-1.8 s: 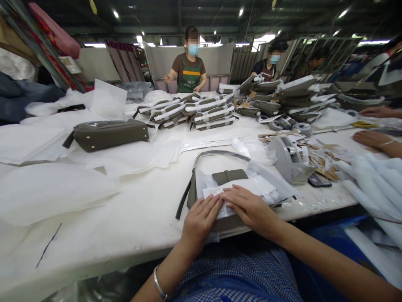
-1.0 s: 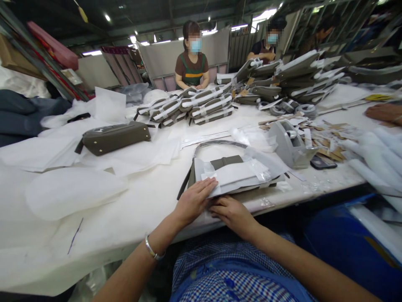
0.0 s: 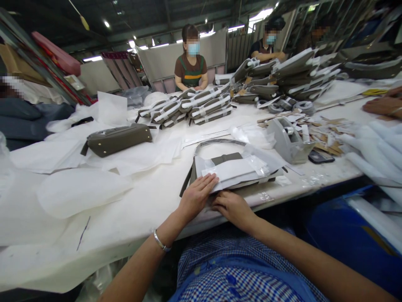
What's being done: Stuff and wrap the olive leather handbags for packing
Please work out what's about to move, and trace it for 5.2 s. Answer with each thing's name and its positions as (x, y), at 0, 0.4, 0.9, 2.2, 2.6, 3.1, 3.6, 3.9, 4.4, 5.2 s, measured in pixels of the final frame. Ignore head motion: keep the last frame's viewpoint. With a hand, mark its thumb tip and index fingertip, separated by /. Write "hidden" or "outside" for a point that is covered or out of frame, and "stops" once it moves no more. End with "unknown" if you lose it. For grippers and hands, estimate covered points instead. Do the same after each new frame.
wide translucent tape strip: hidden hidden (211, 214) (211, 214) (211, 214) (211, 214) (211, 214) (211, 214) (220, 215) (211, 178)
left hand: (208, 190)/(219, 179) (207, 190)/(217, 178) (207, 189)/(217, 178) (205, 189)/(217, 178) (208, 189)/(217, 178) (205, 189)/(214, 178) (202, 191)/(213, 177) (203, 192)/(214, 178) (205, 189)/(215, 178) (209, 189)/(213, 187)
right hand: (214, 207)/(213, 208) (223, 210)/(216, 211) (232, 207)/(226, 200) (198, 136)/(199, 135) (206, 168)/(206, 170) (212, 176)/(208, 177) (220, 195)/(212, 191) (222, 217)/(210, 210) (232, 221)/(217, 222) (209, 171)/(210, 174)

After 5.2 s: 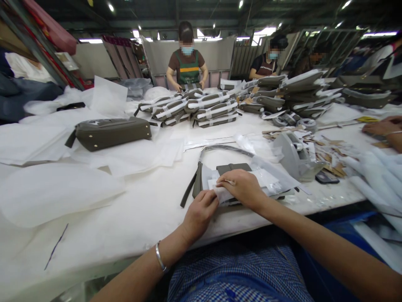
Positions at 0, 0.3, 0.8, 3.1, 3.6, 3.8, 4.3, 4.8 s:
clear tape piece: hidden hidden hidden (329, 159) (331, 171) (338, 165) (327, 181) (328, 197)
left hand: (217, 204)/(221, 201) (214, 203)/(220, 199) (211, 202)/(219, 191) (211, 201)/(221, 191) unknown
right hand: (219, 183)/(219, 186) (217, 186)/(219, 187) (224, 185)/(222, 185) (344, 155)/(334, 158) (339, 170)/(334, 176) (348, 168)/(343, 172) (329, 181)/(325, 185) (345, 205)/(335, 200)

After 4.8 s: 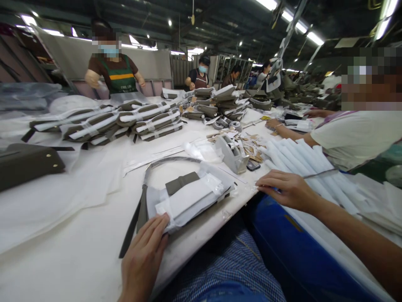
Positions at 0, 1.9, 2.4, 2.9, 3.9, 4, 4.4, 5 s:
clear tape piece: (254, 186) hidden hidden hidden (134, 232) (144, 219) (156, 214) (165, 216)

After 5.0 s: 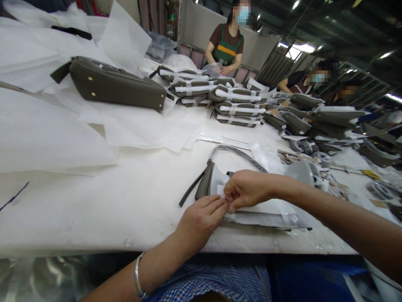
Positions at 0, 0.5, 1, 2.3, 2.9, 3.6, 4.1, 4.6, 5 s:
clear tape piece: hidden hidden hidden hidden hidden hidden (350, 200) (345, 215) (322, 222)
left hand: (225, 216)/(230, 205) (223, 214)/(233, 203) (223, 213)/(230, 203) (224, 217)/(237, 210) stops
right hand: (233, 210)/(233, 204) (234, 202)/(232, 202) (231, 202)/(228, 201) (226, 173)/(230, 173) (221, 186)/(218, 168) (331, 191)/(328, 189) (355, 201)/(347, 202) (339, 217)/(338, 220) (319, 222)/(313, 198)

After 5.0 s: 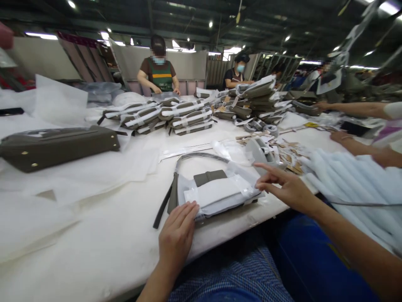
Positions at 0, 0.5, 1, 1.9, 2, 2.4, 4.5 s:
olive handbag in white wrapping: (214, 191) (214, 191) (214, 191) (214, 191) (214, 191) (215, 193) (215, 176)
clear tape piece: (256, 185) (187, 192) (188, 194) (194, 201) (194, 201) (194, 201) hidden
left hand: (191, 219)/(199, 207) (191, 218)/(199, 206) (189, 217)/(197, 205) (192, 233)/(203, 223) (189, 238)/(199, 231) (174, 183)/(172, 180) (156, 137)/(165, 155)
right hand: (258, 186)/(252, 169) (194, 192)/(195, 193) (191, 190)/(192, 183) (190, 183)/(186, 176) (204, 175)/(199, 170) unknown

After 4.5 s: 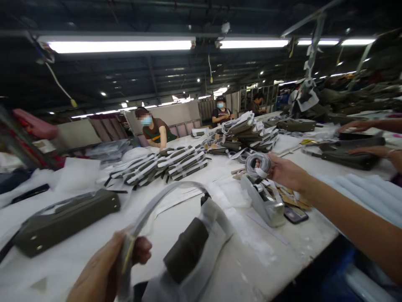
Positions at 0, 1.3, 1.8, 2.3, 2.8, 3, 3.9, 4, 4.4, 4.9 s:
olive handbag in white wrapping: (188, 252) outside outside outside outside outside outside outside (164, 300) (164, 300)
coiled wrapped shoulder strap: (258, 165) (162, 241) (167, 239) (161, 250) (161, 254) (162, 250) (157, 234) (152, 239) (150, 231) (150, 231)
brown cardboard strip: hidden hidden (257, 222) (260, 225) (262, 228) (263, 227) (250, 241) (247, 244) (224, 253) (206, 299)
left hand: (122, 230)/(139, 234) (148, 238)/(159, 236) (157, 233)/(161, 233) (151, 243)/(154, 252) (155, 246)/(158, 249) (154, 244)/(157, 247) (147, 214)/(153, 210) (136, 211)/(153, 210) (117, 240)/(108, 229) (202, 281)/(201, 264)
right hand: (268, 154)/(258, 160) (192, 229)/(188, 216) (271, 233)/(268, 237) (273, 232)/(276, 238) (274, 233)/(274, 236) (275, 233)/(276, 238) (249, 242)/(253, 248) (245, 247)/(246, 253) (229, 266)/(228, 273) (207, 293)/outside

